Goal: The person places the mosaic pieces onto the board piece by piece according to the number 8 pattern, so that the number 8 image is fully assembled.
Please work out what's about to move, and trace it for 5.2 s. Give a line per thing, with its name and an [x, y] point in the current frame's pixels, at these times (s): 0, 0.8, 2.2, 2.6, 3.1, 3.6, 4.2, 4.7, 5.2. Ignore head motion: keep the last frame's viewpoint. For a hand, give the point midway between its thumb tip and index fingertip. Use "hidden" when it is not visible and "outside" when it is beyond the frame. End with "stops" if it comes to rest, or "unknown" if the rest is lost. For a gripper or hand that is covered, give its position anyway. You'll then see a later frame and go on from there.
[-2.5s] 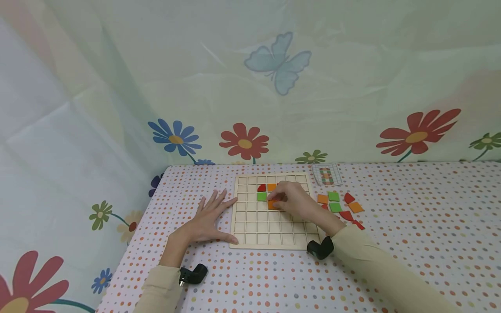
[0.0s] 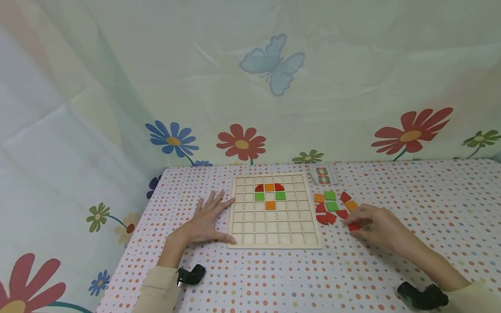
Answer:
red quarter-circle tile: [354, 226] [357, 227] [370, 233] [365, 231] [307, 202] [283, 203] stops
right hand: [359, 230] [362, 230] [376, 234] [369, 233] [313, 208] [292, 202] [291, 202] [290, 203] [320, 206]

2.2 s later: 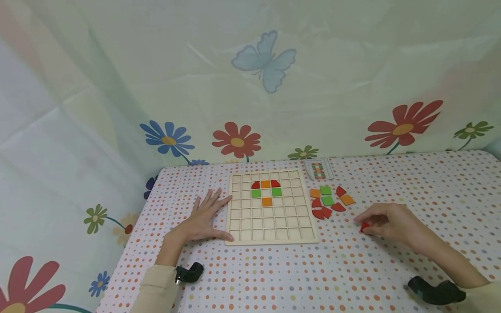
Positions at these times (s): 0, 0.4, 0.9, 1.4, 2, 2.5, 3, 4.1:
red quarter-circle tile: [365, 226] [360, 224] [303, 198] [279, 200] stops
right hand: [371, 227] [364, 227] [309, 203] [288, 198] [287, 199] [286, 200] [316, 201] [335, 214]

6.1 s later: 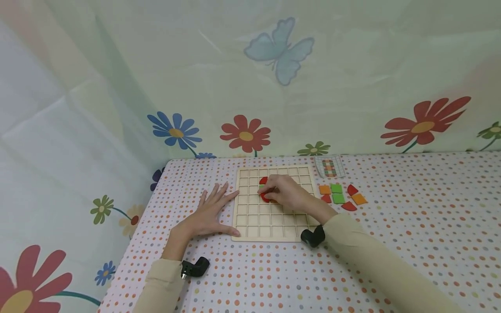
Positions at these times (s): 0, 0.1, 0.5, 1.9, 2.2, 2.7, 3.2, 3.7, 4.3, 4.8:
right hand: [272, 196] [272, 196] [272, 196] [270, 201] [272, 201] [326, 201] [364, 205] [369, 202] [368, 202] [364, 201]

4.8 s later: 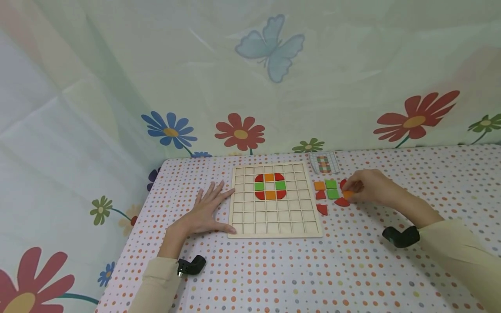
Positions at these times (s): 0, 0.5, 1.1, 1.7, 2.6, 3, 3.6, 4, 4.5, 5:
orange square tile: [348, 195] [351, 196] [291, 193] [271, 205] stops
right hand: [358, 197] [361, 197] [302, 195] [280, 203] [280, 205] [293, 204] [349, 207] stops

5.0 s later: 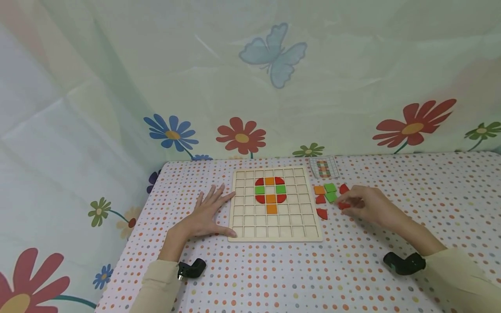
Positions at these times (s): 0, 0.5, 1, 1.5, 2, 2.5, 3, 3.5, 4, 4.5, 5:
red quarter-circle tile: [344, 205] [317, 205] [294, 203] [284, 208] stops
red quarter-circle tile: [322, 214] [322, 214] [322, 214] [322, 214] [322, 214] [322, 214] [322, 214] [322, 212] [323, 215] [323, 211] [287, 203]
right hand: [350, 210] [323, 209] [299, 209] [291, 207] [290, 206] [293, 208] [326, 212] [328, 215] [331, 218] [328, 216] [296, 205]

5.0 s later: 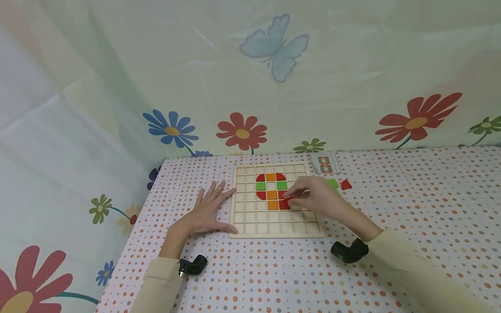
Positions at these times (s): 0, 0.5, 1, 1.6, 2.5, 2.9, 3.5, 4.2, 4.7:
red quarter-circle tile: [288, 200] [264, 204] stops
green square tile: hidden hidden hidden hidden [333, 193] [337, 193] [337, 199] [341, 200] [300, 207]
right hand: [298, 202] [274, 202] [271, 204] [270, 205] [329, 197] [338, 198] [344, 201] [348, 204] [311, 208]

